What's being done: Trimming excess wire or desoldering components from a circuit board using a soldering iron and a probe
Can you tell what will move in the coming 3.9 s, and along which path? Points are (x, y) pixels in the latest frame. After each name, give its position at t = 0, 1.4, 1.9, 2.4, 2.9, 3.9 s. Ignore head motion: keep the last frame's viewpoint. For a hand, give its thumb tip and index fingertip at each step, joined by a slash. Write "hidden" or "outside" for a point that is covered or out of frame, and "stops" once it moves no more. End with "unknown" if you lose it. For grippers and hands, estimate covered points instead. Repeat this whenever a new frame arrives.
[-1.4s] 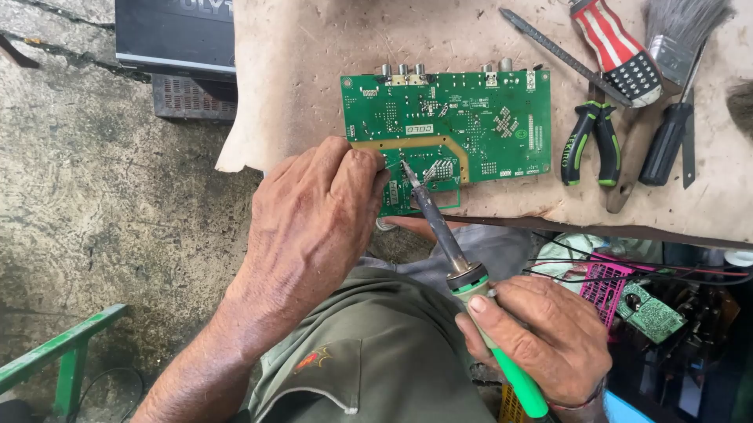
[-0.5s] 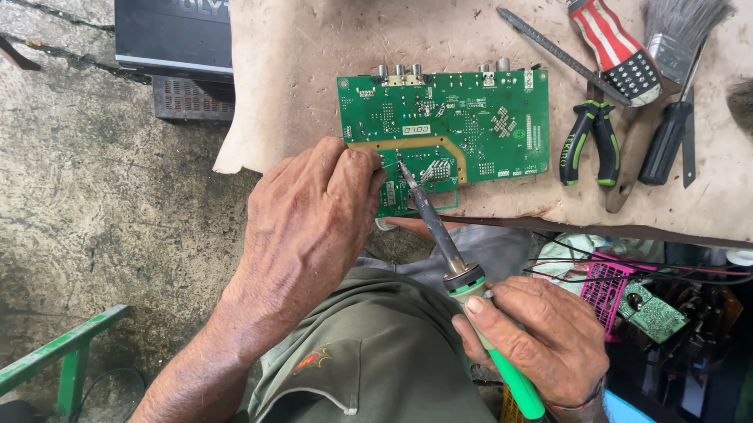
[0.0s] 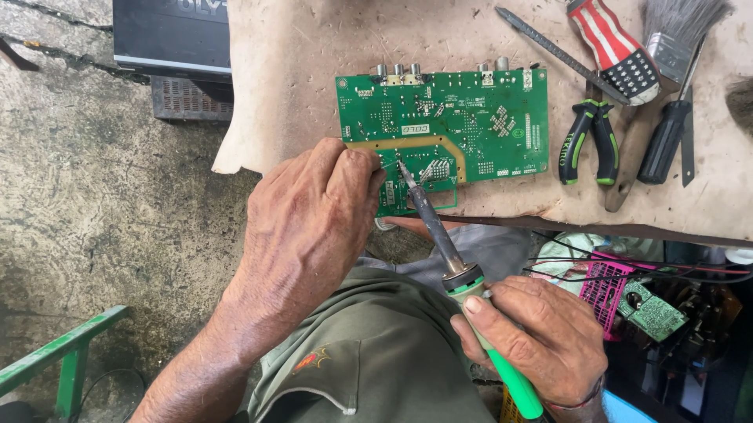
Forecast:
right hand: (455, 317)/(470, 299) (464, 320)/(474, 305) (466, 317)/(471, 304) (463, 317)/(470, 303) (480, 333)/(459, 308) (484, 319)/(463, 308)

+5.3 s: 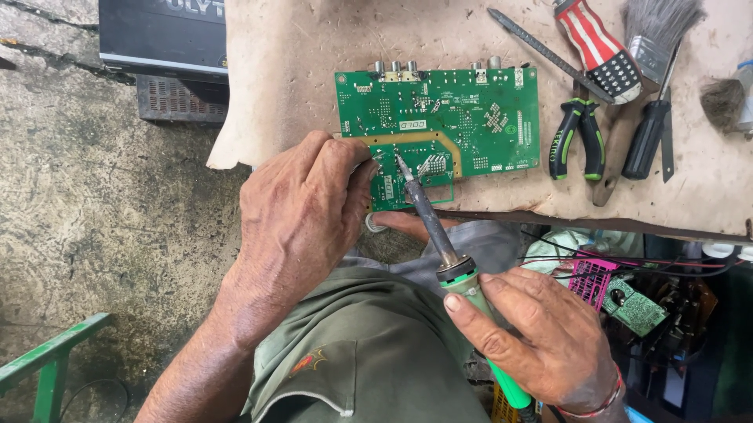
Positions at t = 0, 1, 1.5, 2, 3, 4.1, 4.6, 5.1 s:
left hand: (366, 161)/(360, 157) (366, 163)/(359, 159) (367, 163)/(361, 159) (366, 163)/(360, 159) (367, 162)/(360, 158) (367, 163)/(360, 156) (367, 162)/(356, 160) (351, 155)/(362, 170)
right hand: (478, 313)/(455, 299) (477, 317)/(462, 300) (478, 319)/(460, 299) (478, 317)/(461, 301) (475, 316)/(461, 299) (478, 318)/(464, 301) (476, 313)/(471, 291) (472, 312)/(466, 292)

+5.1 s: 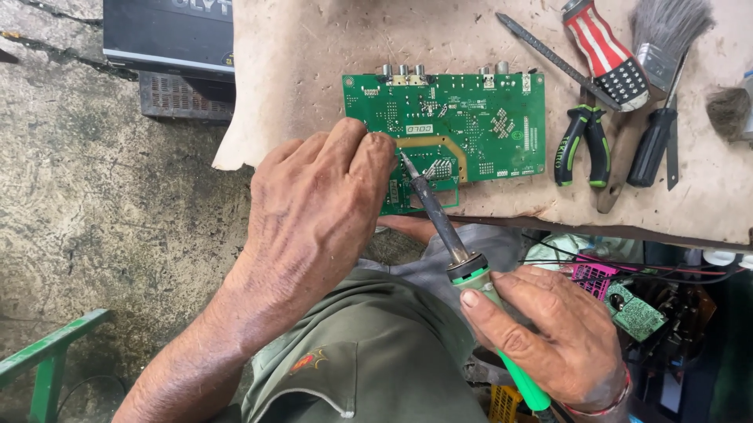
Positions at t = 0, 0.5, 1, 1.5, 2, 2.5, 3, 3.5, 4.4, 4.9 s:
short piece of solder wire: hidden hidden hidden hidden hidden (386, 142) (362, 131) (357, 144) (368, 144) (370, 143)
left hand: (357, 157)/(368, 173) (356, 158)/(368, 173) (377, 147)/(374, 167) (374, 144)/(373, 170) (364, 151)/(371, 171) (379, 142)/(370, 144) (349, 145)/(356, 127) (364, 143)/(355, 133) (370, 139)/(368, 138) (367, 136)/(367, 140)
right hand: (475, 317)/(470, 296) (474, 313)/(471, 293) (474, 317)/(471, 295) (474, 315)/(472, 296) (473, 316)/(470, 294) (483, 315)/(462, 297) (482, 313)/(457, 297) (485, 317)/(455, 299) (491, 314)/(466, 295) (484, 311)/(461, 297)

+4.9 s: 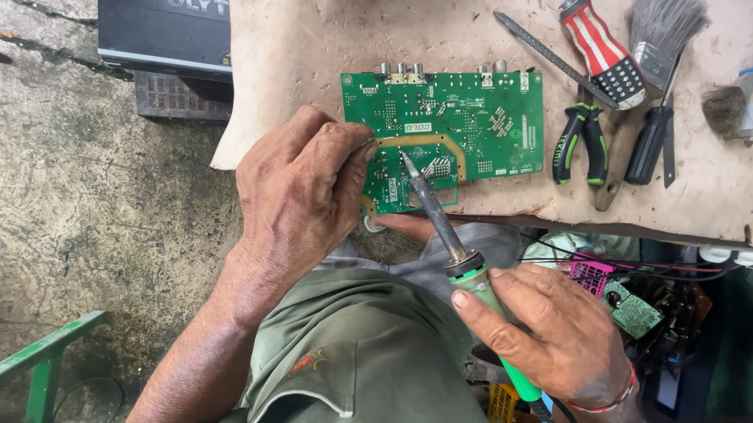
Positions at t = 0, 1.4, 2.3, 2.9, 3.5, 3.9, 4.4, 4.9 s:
green-handled soldering iron: (466, 268) (480, 271) (470, 282) (469, 280) (470, 281) (467, 281) (455, 284) (452, 283)
left hand: (367, 135)/(367, 139) (365, 146)/(366, 145) (361, 161)/(367, 183) (364, 163)/(367, 185) (369, 162)/(369, 183) (367, 162)/(368, 185) (375, 164)/(368, 183) (377, 168)/(371, 183)
right hand: (483, 310)/(461, 296) (496, 318)/(479, 298) (488, 326)/(472, 308) (492, 325)/(470, 307) (489, 327)/(469, 309) (489, 326)/(465, 310) (475, 324)/(437, 314) (473, 322)/(434, 314)

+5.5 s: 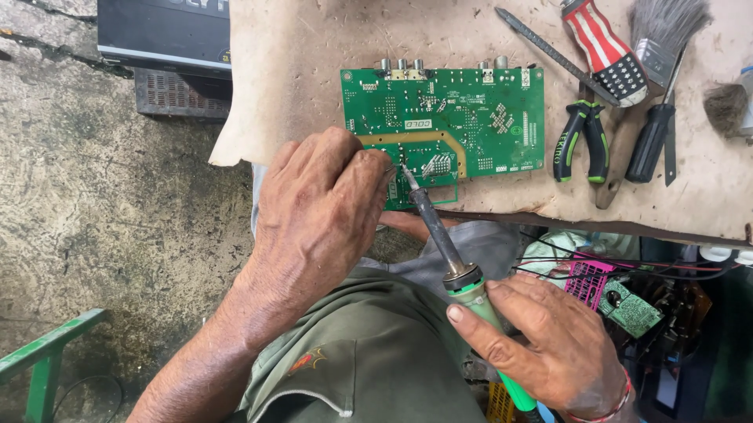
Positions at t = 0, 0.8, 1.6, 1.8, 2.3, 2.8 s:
right hand: (484, 330)/(458, 311) (473, 324)/(452, 308) (492, 332)/(460, 314) (497, 319)/(462, 308) stops

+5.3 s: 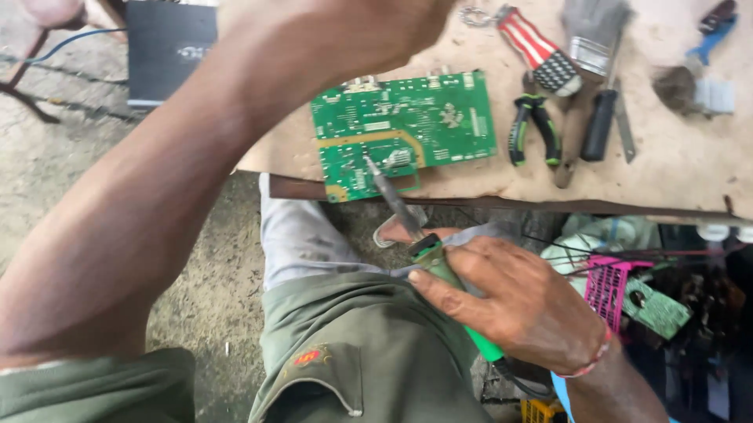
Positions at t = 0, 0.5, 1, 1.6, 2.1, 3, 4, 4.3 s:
green-handled soldering iron: (426, 249) (415, 247) (424, 245) (430, 242) (536, 178) (429, 52) stops
dark metal screwdriver shaft (probe): hidden (228, 147) (254, 192) (253, 196) (254, 196) (268, 214) (252, 197) (258, 202)
green circuit board: (402, 127) (402, 127) (402, 127) (402, 127) (402, 127) (393, 142) stops
right hand: (441, 287)/(415, 279) (444, 279)/(411, 272) (437, 287)/(422, 266) (437, 281)/(428, 262) (509, 216)/(498, 201) (405, 124)/(420, 84) (408, 124)/(422, 84) (405, 127)/(416, 87)

